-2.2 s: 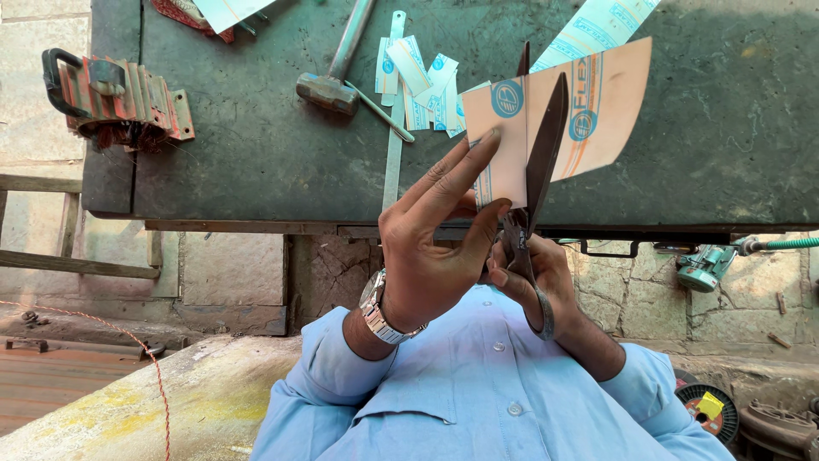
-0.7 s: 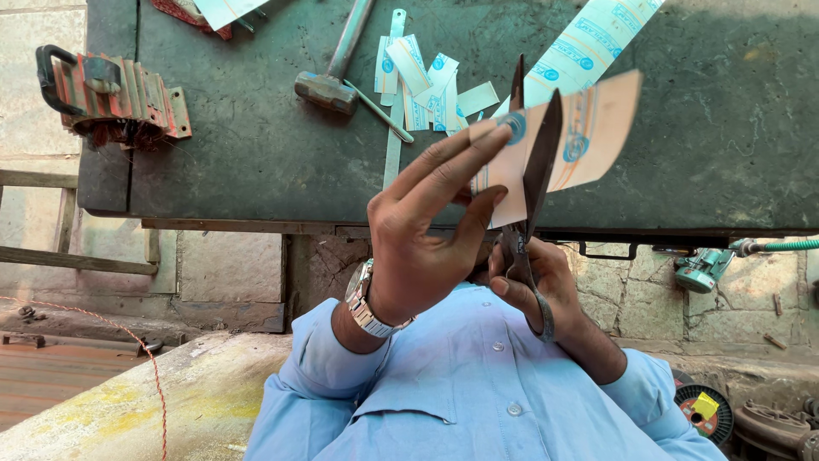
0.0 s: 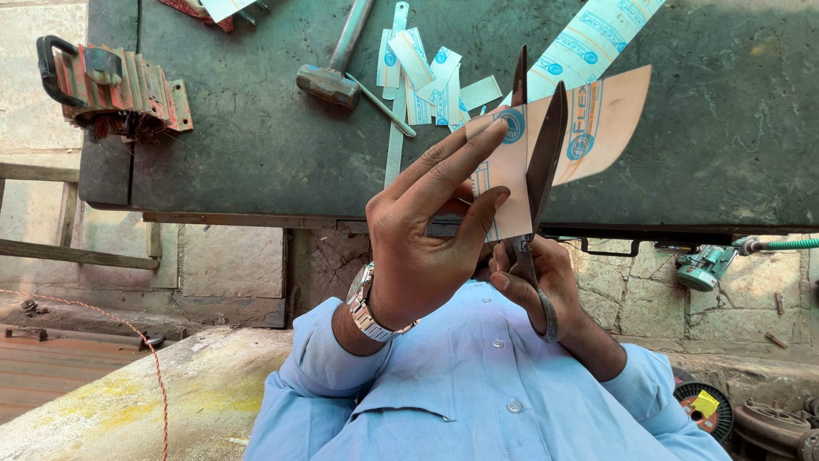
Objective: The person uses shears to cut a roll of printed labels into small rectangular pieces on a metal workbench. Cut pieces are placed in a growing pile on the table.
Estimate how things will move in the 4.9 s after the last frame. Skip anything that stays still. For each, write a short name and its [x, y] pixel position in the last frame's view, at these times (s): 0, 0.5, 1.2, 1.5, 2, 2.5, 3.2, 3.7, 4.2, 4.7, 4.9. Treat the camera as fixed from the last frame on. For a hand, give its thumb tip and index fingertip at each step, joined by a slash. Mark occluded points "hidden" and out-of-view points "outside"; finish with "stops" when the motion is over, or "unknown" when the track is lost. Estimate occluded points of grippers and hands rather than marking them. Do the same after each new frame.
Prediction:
large metal shears: [527, 218] [527, 217] [530, 215] [532, 215] [540, 218] [539, 218] [542, 213] [540, 201] [562, 177] [579, 213] [571, 220]
peach printed Flex sheet: [561, 141] [559, 143] [562, 143] [566, 143] [574, 164] [574, 164] [576, 156] [603, 101] [488, 108] [492, 108] [516, 84]
small rectangular label piece: hidden hidden hidden hidden hidden hidden hidden [514, 189] [410, 61] stops
left hand: [499, 192]/[491, 137] [500, 193]/[492, 137] [503, 196]/[492, 142] [505, 197]/[495, 143] [508, 212]/[513, 156] [507, 216]/[512, 160] [509, 212]/[520, 152] [511, 197]/[523, 127] [444, 76]/[396, 11] [498, 142]/[511, 102] [496, 109]/[516, 72]
right hand: [491, 281]/[503, 272] [492, 277]/[502, 271] [491, 274]/[503, 276] [489, 275]/[500, 273] [496, 281]/[497, 269] [495, 278]/[496, 266] [495, 272]/[492, 262] [496, 257]/[496, 262] [536, 214]/[541, 231] [554, 246]/[559, 264] [548, 253]/[551, 271]

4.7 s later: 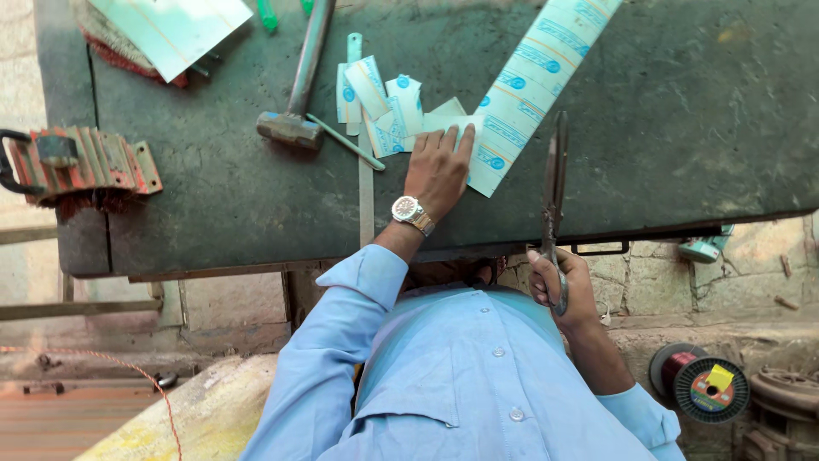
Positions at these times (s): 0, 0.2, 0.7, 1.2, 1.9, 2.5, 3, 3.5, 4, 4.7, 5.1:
large metal shears: [553, 220] [546, 229] [518, 261] [488, 270] [488, 263] [487, 264] [490, 262] [493, 262] stops
peach printed Flex sheet: [450, 131] [462, 116] [432, 168] [412, 215] [428, 211] [431, 208] [432, 215] [431, 222] [436, 229] stops
left hand: [464, 159]/[470, 119] [451, 135]/[464, 100] [454, 198]/[430, 167] [437, 243]/[424, 225] [446, 238]/[431, 223] [444, 239]/[432, 225] [451, 245]/[425, 211] [451, 250]/[417, 205] [455, 253]/[428, 225] [460, 256]/[428, 226] [459, 259]/[426, 225]
right hand: [533, 256]/[541, 273] [527, 264]/[534, 280] [516, 327]/[499, 296] [485, 347]/[477, 307] [480, 347]/[476, 304] [479, 344]/[475, 306] [481, 339]/[479, 308] [481, 336]/[483, 311] [480, 341]/[486, 317] [474, 333]/[483, 322] [474, 325]/[485, 318]

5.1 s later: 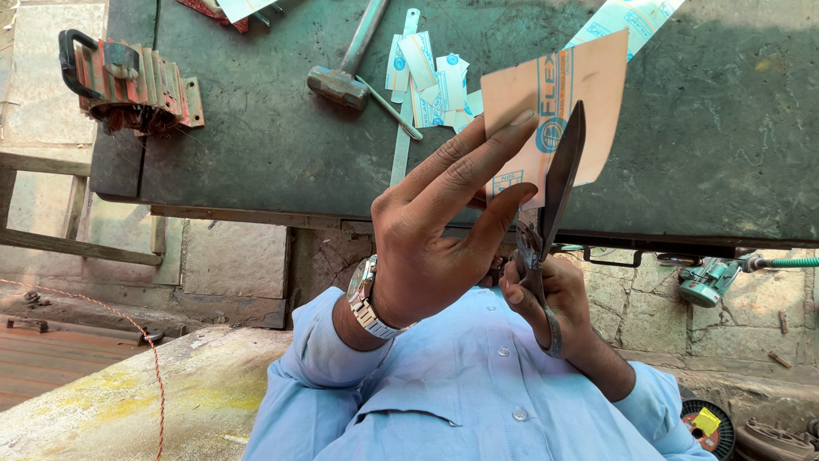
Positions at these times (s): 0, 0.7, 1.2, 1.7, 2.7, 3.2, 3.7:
large metal shears: [539, 234] [537, 230] [554, 237] [552, 236] [552, 232] stops
peach printed Flex sheet: [553, 115] [549, 120] [570, 153] [567, 152] [566, 153] [568, 175] [564, 173]
left hand: [531, 189]/[517, 134] [528, 191]/[516, 134] [540, 219]/[539, 162] [538, 218]/[529, 157] [536, 221]/[527, 157] [543, 235]/[538, 156] [538, 233]/[532, 155]
right hand: [505, 291]/[513, 292] [503, 288]/[509, 293] [512, 298]/[514, 284] [509, 290]/[513, 290] [506, 284]/[515, 288] [505, 287]/[501, 261] [504, 283]/[507, 273]

